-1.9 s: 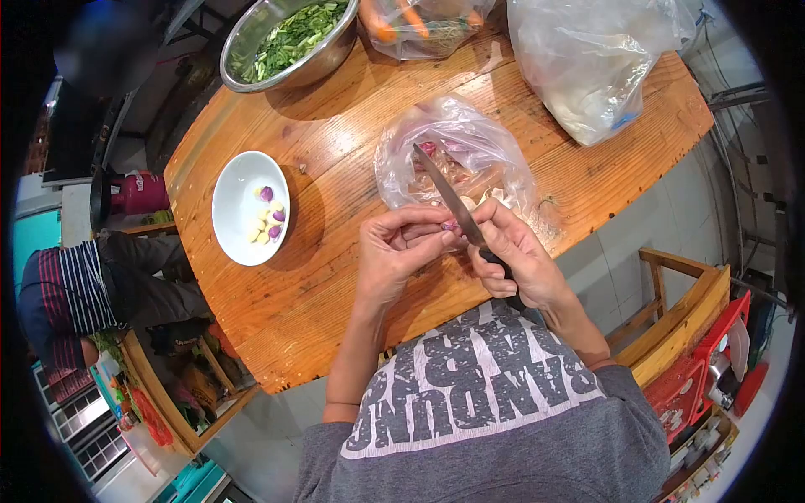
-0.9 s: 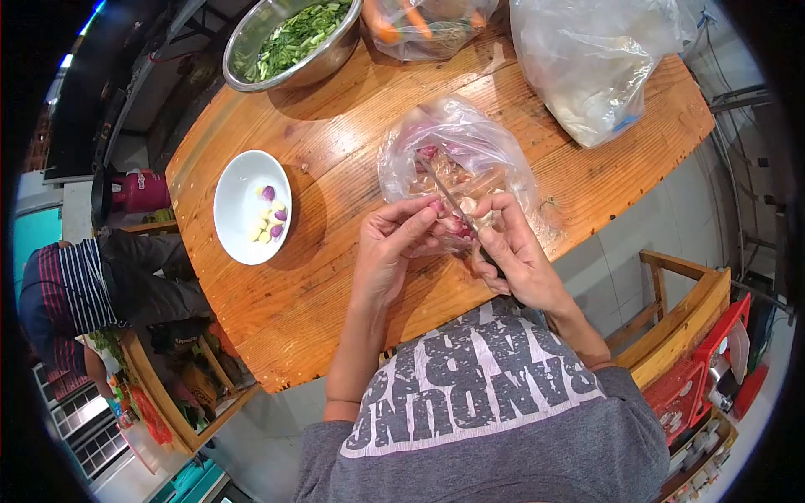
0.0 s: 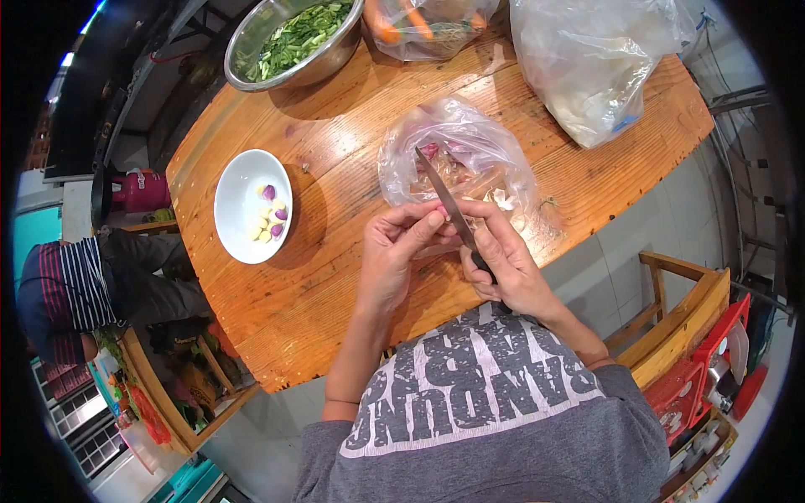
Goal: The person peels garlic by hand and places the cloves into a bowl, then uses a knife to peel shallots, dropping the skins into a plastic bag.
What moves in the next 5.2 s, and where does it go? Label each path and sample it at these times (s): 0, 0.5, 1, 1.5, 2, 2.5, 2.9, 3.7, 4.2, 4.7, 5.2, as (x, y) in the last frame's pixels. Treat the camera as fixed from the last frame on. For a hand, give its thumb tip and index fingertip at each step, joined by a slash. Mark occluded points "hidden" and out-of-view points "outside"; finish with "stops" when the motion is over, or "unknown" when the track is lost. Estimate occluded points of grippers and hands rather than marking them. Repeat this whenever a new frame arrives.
left hand: (434, 217)/(442, 209) (446, 230)/(446, 213) (447, 227)/(447, 208) (445, 227)/(443, 210) (443, 228)/(443, 210) (442, 231)/(442, 213) (442, 227)/(441, 208) (439, 229)/(439, 213) (450, 234)/(439, 207) (441, 235)/(437, 208) (440, 226)/(436, 211)
right hand: (481, 231)/(449, 206) (478, 234)/(456, 219) (492, 228)/(465, 214) (482, 233)/(455, 216) (482, 236)/(456, 216) (478, 237)/(453, 217) (483, 232)/(454, 217) (480, 238)/(452, 213) (476, 242)/(450, 217) (497, 223)/(460, 225) (485, 234)/(455, 207)

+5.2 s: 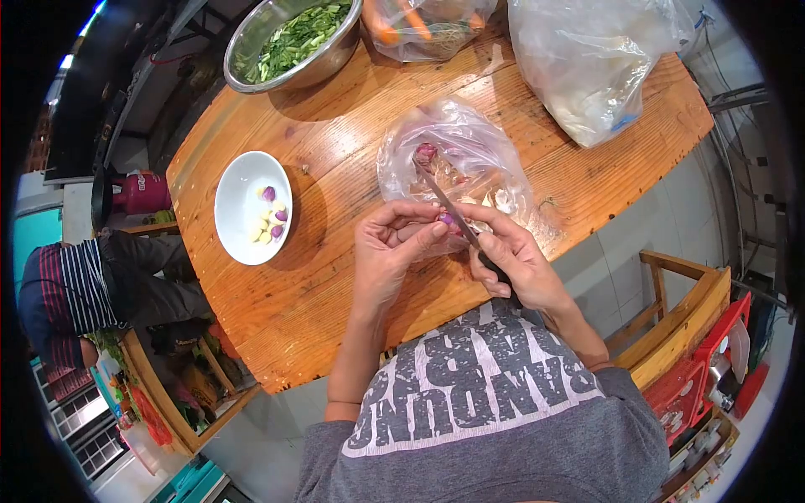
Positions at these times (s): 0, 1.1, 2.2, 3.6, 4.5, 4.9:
black-handled kitchen knife: (469, 234) (465, 230) (468, 228) (468, 234) (489, 199) (482, 144)
small purple shallot: (445, 220) (443, 210) (451, 219) (451, 222) (309, 224) (265, 226)
left hand: (439, 226)/(435, 211) (435, 217)/(432, 221) (442, 230)/(435, 211) (435, 234)/(437, 219) (254, 235)/(252, 229) (385, 224)/(400, 203)
right hand: (484, 234)/(454, 208) (471, 239)/(450, 203) (483, 234)/(458, 210) (488, 233)/(454, 223) (499, 226)/(495, 208) (488, 177)/(469, 128)

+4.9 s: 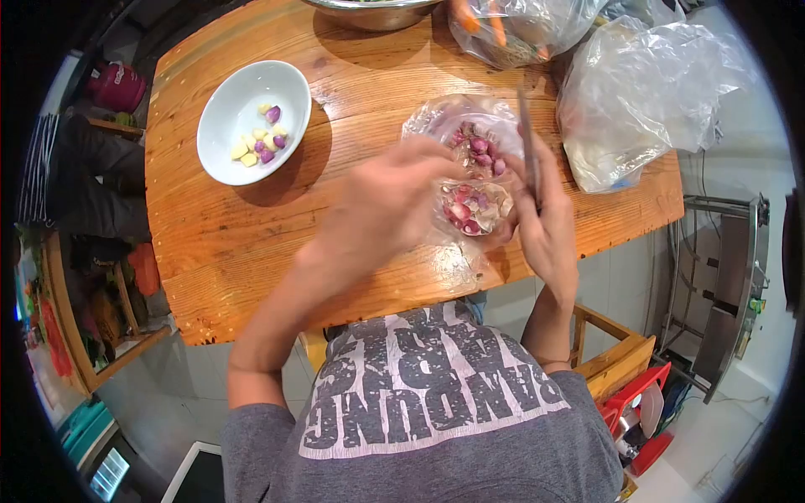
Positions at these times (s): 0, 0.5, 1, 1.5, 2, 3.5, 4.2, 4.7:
black-handled kitchen knife: (530, 153) (526, 156) (550, 190) (474, 222) (471, 225) (489, 225) (477, 232) (475, 232)
small purple shallot: hidden hidden (476, 183) (461, 200) (455, 203) (466, 208) (462, 209) (463, 215)
left hand: (426, 185)/(451, 171) (443, 152)/(450, 140) (473, 190)/(478, 179) (453, 205)/(453, 190) (449, 207)/(452, 192) (454, 216)/(454, 204) (455, 215)/(451, 207) (457, 220)/(451, 212)
right hand: (523, 182)/(524, 135) (520, 180)/(526, 143) (568, 192)/(535, 157) (482, 237)/(474, 197) (475, 243)/(466, 203) (504, 227)/(477, 199) (485, 237)/(467, 207) (487, 238)/(472, 216)

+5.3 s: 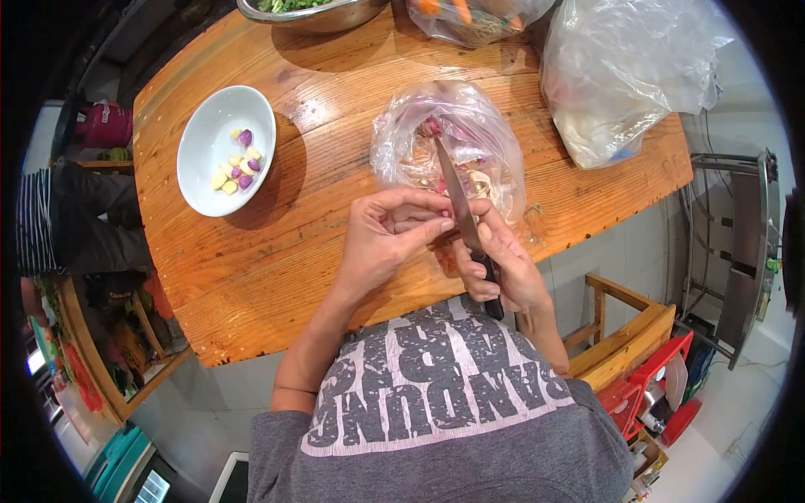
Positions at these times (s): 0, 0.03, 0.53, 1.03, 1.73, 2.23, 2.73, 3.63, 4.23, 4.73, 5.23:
small purple shallot: (448, 215) (448, 214) (430, 197) (433, 206) (448, 221) (444, 212) (444, 212) (440, 209) stops
left hand: (444, 224)/(446, 201) (443, 224)/(445, 201) (423, 204)/(430, 187) (426, 213)/(426, 205) (444, 231)/(441, 223) (439, 223)/(435, 213) (438, 221)/(434, 210) (438, 218)/(438, 198) (430, 214)/(433, 189) (429, 208)/(423, 172) (428, 210)/(421, 170)
right hand: (486, 222)/(459, 212) (486, 220)/(459, 211) (488, 222)/(464, 199) (475, 229)/(443, 204) (474, 223)/(453, 221) (478, 226)/(452, 214) (477, 225)/(451, 212) (482, 221)/(448, 210) (480, 225)/(451, 196) (458, 240)/(443, 202) (467, 235)/(443, 203)

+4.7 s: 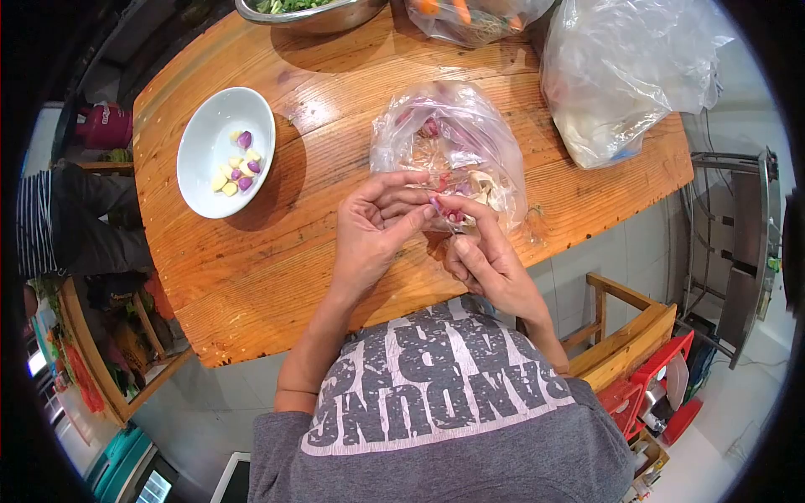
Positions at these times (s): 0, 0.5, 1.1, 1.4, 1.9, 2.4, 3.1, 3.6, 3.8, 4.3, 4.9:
black-handled kitchen knife: (457, 231) (459, 233) (459, 232) (455, 230) (464, 232) (460, 229) (460, 229) (518, 213) (477, 209) (486, 180) (531, 129)
small purple shallot: (435, 204) (436, 206) (436, 206) (434, 205) (437, 205) (435, 201) (435, 202) (354, 187) (322, 183) (253, 175) (253, 175)
left hand: (429, 209)/(423, 173) (428, 211)/(421, 171) (428, 211)/(414, 156) (429, 211)/(415, 155) (431, 212)/(434, 195) (428, 208)/(430, 189) (426, 211)/(428, 192) (269, 182)/(265, 167) (232, 185)/(233, 171) (421, 205)/(430, 187) (429, 161)/(441, 131)
right hand: (458, 241)/(443, 203) (468, 236)/(443, 204) (467, 233)/(444, 204) (464, 235)/(442, 204) (482, 227)/(445, 203) (476, 228)/(445, 199) (476, 226)/(443, 201) (499, 234)/(500, 204) (492, 229)/(493, 199) (484, 191)/(470, 129) (531, 153)/(531, 89)

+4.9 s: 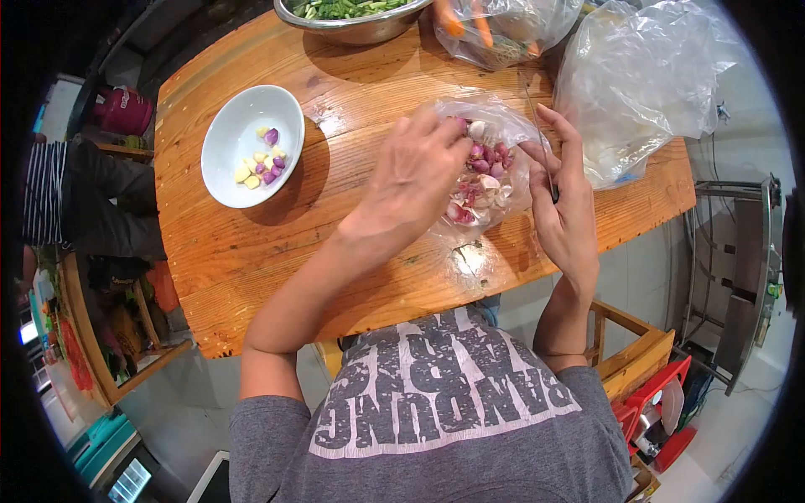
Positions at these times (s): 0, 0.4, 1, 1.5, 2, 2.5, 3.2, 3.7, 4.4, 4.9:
black-handled kitchen knife: (543, 148) (549, 168) (564, 186) (521, 219) (472, 229) (468, 230) (487, 229) (479, 238) (468, 234) (469, 234)
small pale purple shallot: hidden hidden hidden (455, 207) (453, 212) (455, 214) (469, 220) (462, 213) (446, 214) (455, 215)
left hand: (448, 173)/(461, 146) (469, 226)/(494, 192) (506, 181)/(494, 169) (452, 217)/(449, 202) (453, 215)/(451, 201) (452, 219)/(447, 211) (459, 225)/(464, 214) (457, 220)/(458, 204) (443, 220)/(447, 196) (447, 216)/(442, 202)
right hand: (542, 170)/(546, 112) (536, 186)/(557, 125) (540, 193)/(561, 144) (521, 235)/(511, 203) (475, 241)/(468, 204) (477, 242)/(464, 212) (502, 228)/(482, 220) (487, 235)/(473, 221) (482, 248)/(464, 211) (483, 247)/(467, 212)

